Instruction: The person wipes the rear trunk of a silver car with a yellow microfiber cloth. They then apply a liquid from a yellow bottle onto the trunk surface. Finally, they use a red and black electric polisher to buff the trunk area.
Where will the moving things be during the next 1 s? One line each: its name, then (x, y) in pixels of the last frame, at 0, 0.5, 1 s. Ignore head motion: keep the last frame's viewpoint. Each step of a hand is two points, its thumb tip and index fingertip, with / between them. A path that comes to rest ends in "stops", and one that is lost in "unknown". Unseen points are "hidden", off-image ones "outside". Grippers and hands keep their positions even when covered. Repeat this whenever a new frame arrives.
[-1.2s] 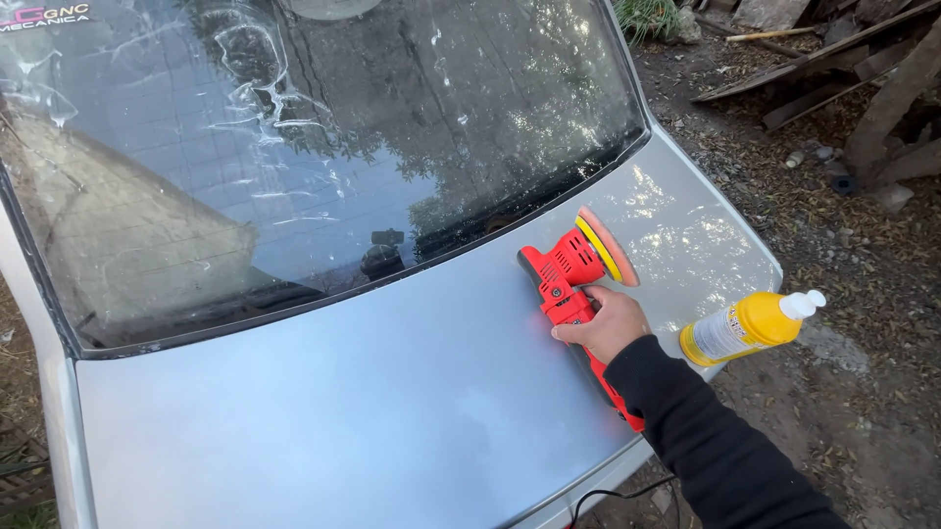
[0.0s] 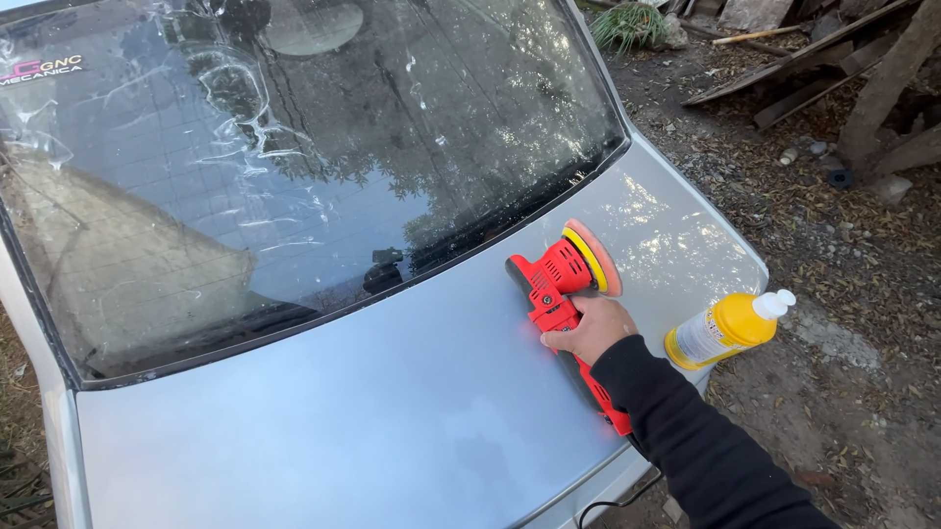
red and black electric polisher: (563, 313) (574, 311) (527, 360)
right hand: (546, 339)/(562, 322) (551, 339)/(570, 314) outside/(379, 453)

